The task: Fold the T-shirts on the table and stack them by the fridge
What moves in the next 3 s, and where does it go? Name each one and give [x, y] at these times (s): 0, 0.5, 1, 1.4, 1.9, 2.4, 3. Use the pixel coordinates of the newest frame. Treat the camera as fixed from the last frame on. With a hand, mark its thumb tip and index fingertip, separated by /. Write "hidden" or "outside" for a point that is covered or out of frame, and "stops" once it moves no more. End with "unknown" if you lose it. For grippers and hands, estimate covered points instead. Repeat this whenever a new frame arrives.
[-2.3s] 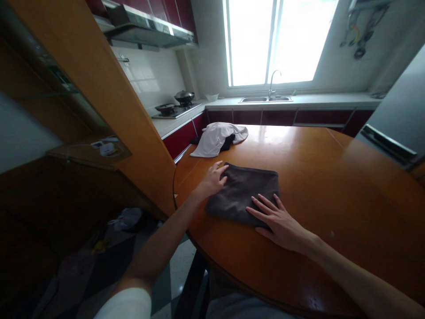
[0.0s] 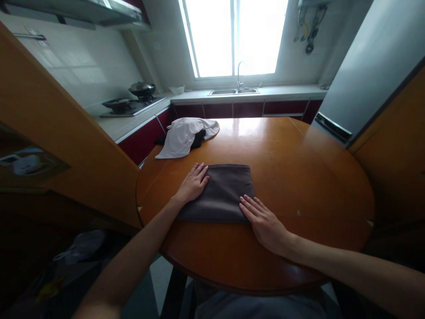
dark gray folded T-shirt: [220, 193] [220, 193] [220, 193] [220, 193] [219, 194] [218, 192] [242, 180]
left hand: [209, 178]/[208, 168] [208, 177]/[207, 168] [209, 178]/[208, 168] [201, 173]/[200, 164] [198, 184]/[195, 185] [198, 179]/[194, 176] [223, 166]/[215, 159]
right hand: [257, 224]/[238, 207] [235, 170]/[238, 161] [227, 207]/[226, 190] [237, 185]/[235, 175] [250, 188]/[251, 187] [247, 194]/[244, 183] [269, 181]/[263, 165]

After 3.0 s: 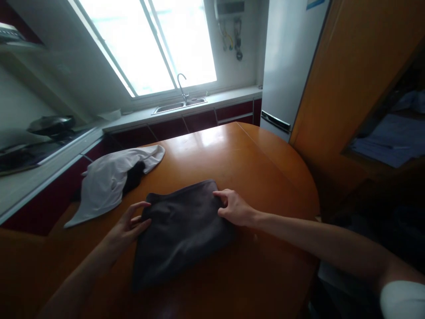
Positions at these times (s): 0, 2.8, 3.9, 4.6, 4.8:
dark gray folded T-shirt: [183, 229] [259, 144] [262, 147] stops
left hand: [155, 219]/[150, 205] [238, 139]/[233, 134] [186, 190]/[187, 183] [190, 201]/[190, 192] [180, 198]/[180, 192]

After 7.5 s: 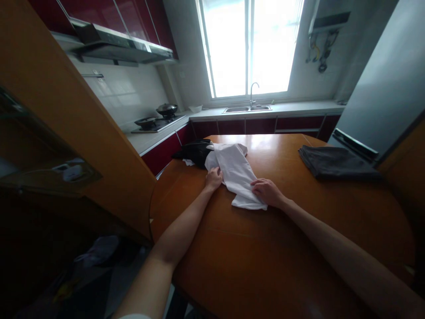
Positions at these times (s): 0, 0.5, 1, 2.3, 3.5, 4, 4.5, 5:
white T-shirt: [235, 173] [241, 172] [238, 172] [251, 166] [256, 173] [253, 170] [260, 172] [260, 179]
left hand: [221, 171]/[221, 168] [228, 173]/[229, 174] [223, 175]/[224, 172] [236, 179]/[235, 175] [237, 178]/[241, 177] [223, 174]/[225, 172] [237, 179]/[240, 178] [228, 171]/[230, 170]
right hand: [254, 190]/[252, 194] [264, 181]/[262, 182] [254, 199]/[250, 197] [269, 184]/[271, 184] [285, 173]/[281, 168] [259, 193]/[251, 190] [285, 181]/[281, 184] unknown

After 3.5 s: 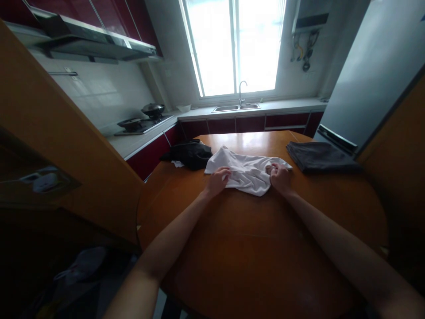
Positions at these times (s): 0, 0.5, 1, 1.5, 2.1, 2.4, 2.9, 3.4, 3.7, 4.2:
white T-shirt: [246, 171] [243, 169] [250, 170] [250, 177] [254, 179] [256, 182] [258, 182] [259, 182] [257, 176] [255, 180]
left hand: [227, 177]/[232, 176] [214, 174]/[216, 172] [228, 178]/[231, 178] [218, 171]/[220, 170] [229, 178]/[230, 177] [228, 176]/[227, 180] [228, 177]/[229, 178] [225, 167]/[224, 166] [215, 146]/[214, 148] [210, 159]/[213, 151]
right hand: [274, 170]/[270, 165] [250, 190]/[242, 188] [274, 177]/[271, 181] unknown

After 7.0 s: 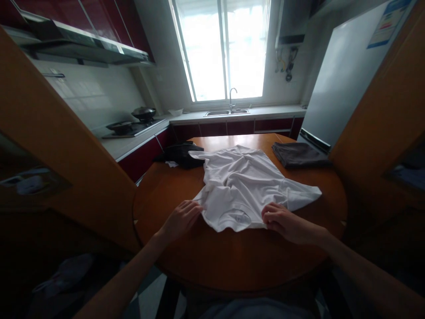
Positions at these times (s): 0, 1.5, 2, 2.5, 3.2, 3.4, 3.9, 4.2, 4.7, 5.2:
white T-shirt: [244, 188] [241, 212] [242, 208] [244, 207] [244, 202] [242, 198] [239, 198] [240, 201] stops
left hand: [200, 213]/[203, 213] [188, 155]/[189, 150] [190, 164]/[187, 148] unknown
right hand: [268, 223]/[270, 231] [252, 157]/[251, 158] [249, 157]/[246, 154] [249, 156]/[249, 158] [259, 141]/[259, 141] [262, 137]/[261, 135] [263, 138]/[263, 137] [263, 142]/[263, 140] [254, 144]/[259, 141] [244, 147]/[245, 145]

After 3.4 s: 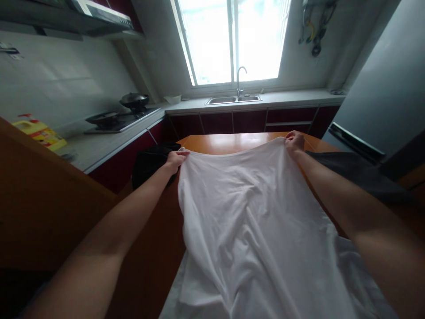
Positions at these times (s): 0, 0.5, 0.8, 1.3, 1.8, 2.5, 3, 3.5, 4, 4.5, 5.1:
white T-shirt: [254, 229] [249, 224] [250, 225] [250, 227] [250, 227] [252, 218] [252, 219] [252, 221] [255, 218] [237, 210] [229, 209]
left hand: [189, 157]/[189, 153] [202, 148]/[200, 145] [203, 150]/[203, 147] [215, 153]/[210, 148] [214, 165]/[215, 158] [195, 243]/[197, 239] [192, 246]/[199, 236] [110, 239]/[129, 240] [134, 255]/[145, 228] [194, 251]/[199, 225] outside
right hand: [287, 142]/[285, 139] [286, 141]/[285, 140] [285, 147]/[285, 143] [272, 148]/[279, 144] [259, 158]/[260, 153] [267, 256]/[260, 247] [273, 256]/[265, 251] [275, 261]/[267, 259] [270, 262]/[263, 259] [395, 251]/[384, 238] [404, 303]/[363, 258]

